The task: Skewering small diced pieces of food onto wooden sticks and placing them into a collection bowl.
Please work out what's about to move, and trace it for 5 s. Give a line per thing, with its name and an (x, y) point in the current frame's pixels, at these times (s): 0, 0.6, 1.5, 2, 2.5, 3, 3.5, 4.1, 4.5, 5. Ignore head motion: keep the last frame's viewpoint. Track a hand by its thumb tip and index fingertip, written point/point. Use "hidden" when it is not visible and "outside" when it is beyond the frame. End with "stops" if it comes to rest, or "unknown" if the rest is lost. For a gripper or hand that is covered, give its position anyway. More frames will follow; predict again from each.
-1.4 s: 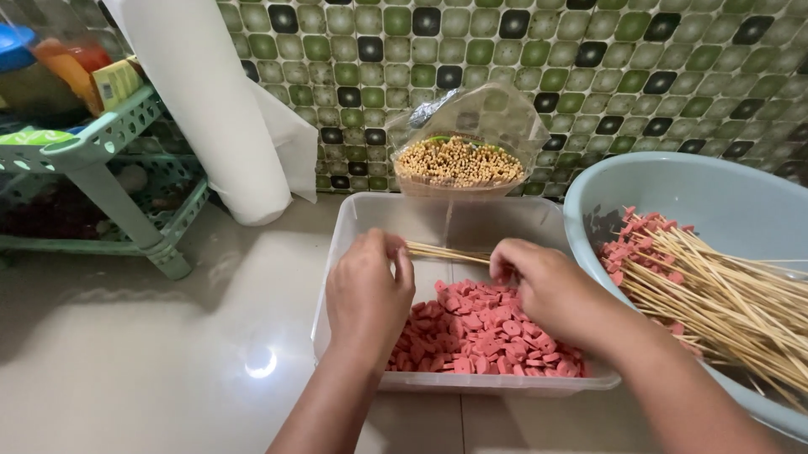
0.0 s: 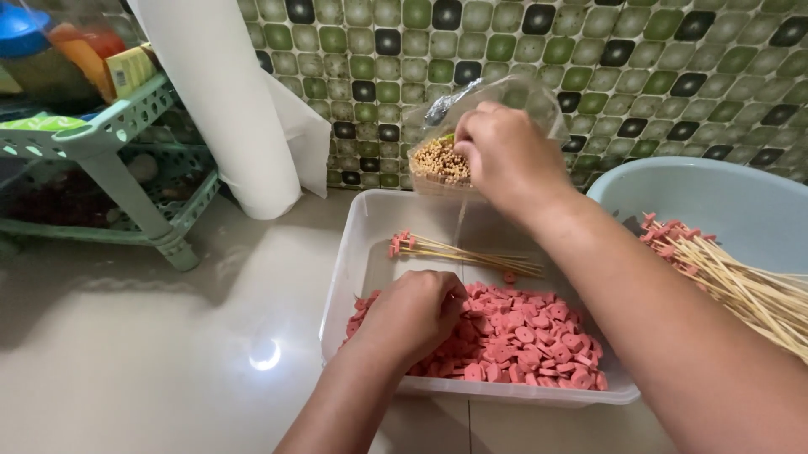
wooden skewer: hidden (615, 177) (556, 271) (556, 269) (557, 270) (495, 264) (464, 272) (468, 273) (474, 276) (469, 247)
pink sausage slice: (509, 276) (509, 276) (509, 276) (509, 276) (478, 265) (445, 252) (409, 239) (414, 231) (416, 226) (420, 219)
left hand: (445, 299)/(454, 301) (448, 257)/(450, 244) (430, 277)/(418, 268) (462, 287)/(479, 268) (498, 286)/(502, 291) (454, 254)/(450, 236) (411, 233)/(410, 223) (414, 243)/(420, 230) (418, 240)/(426, 231) (403, 258)/(397, 274)
right hand: (463, 146)/(464, 151) (785, 71)/(755, 76) (610, 325)/(591, 324) (608, 326)/(590, 341) (601, 325)/(587, 342) (562, 327)/(532, 289) (533, 325)/(497, 288) (536, 322)/(500, 290) (539, 323)/(504, 290) (540, 291)/(509, 279)

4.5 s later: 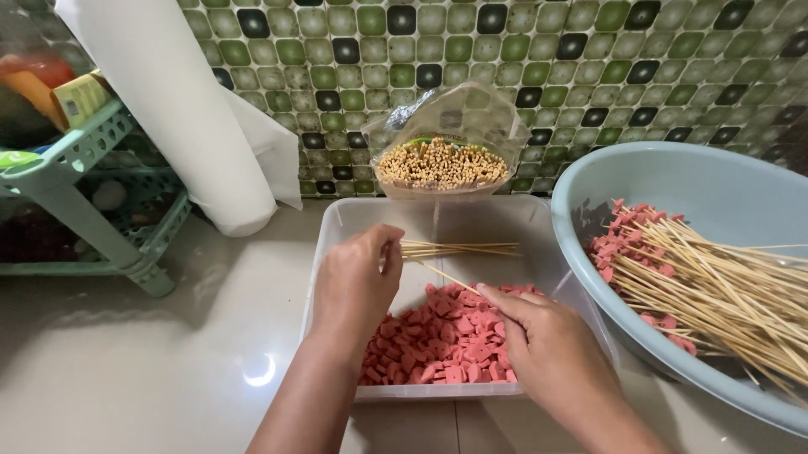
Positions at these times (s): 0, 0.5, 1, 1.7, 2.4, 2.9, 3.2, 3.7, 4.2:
wooden skewer: (448, 277) (441, 250) (435, 256) (453, 273) stops
wooden skewer: hidden hidden hidden hidden (565, 106) (609, 230) (554, 239) (514, 256) (460, 257)
pink sausage slice: (388, 232) (390, 225) hidden hidden (381, 278) stops
pink sausage slice: hidden hidden hidden hidden hidden hidden (433, 260) (421, 243) (395, 230)
left hand: (391, 247)/(399, 236) (380, 265)/(376, 281) (412, 306)/(402, 306) (400, 311)/(414, 307) (427, 306)/(429, 317) (430, 291)/(438, 300) (433, 261)/(424, 268) (420, 245)/(415, 245) (397, 227)/(394, 232)
right hand: (515, 318)/(480, 288) (514, 286)/(483, 278) (477, 265)/(466, 266) (468, 190)/(476, 187) (701, 5)/(663, 23) (731, 175)/(715, 165) (667, 206)/(647, 214) (604, 250)/(593, 256) (530, 293)/(497, 277)

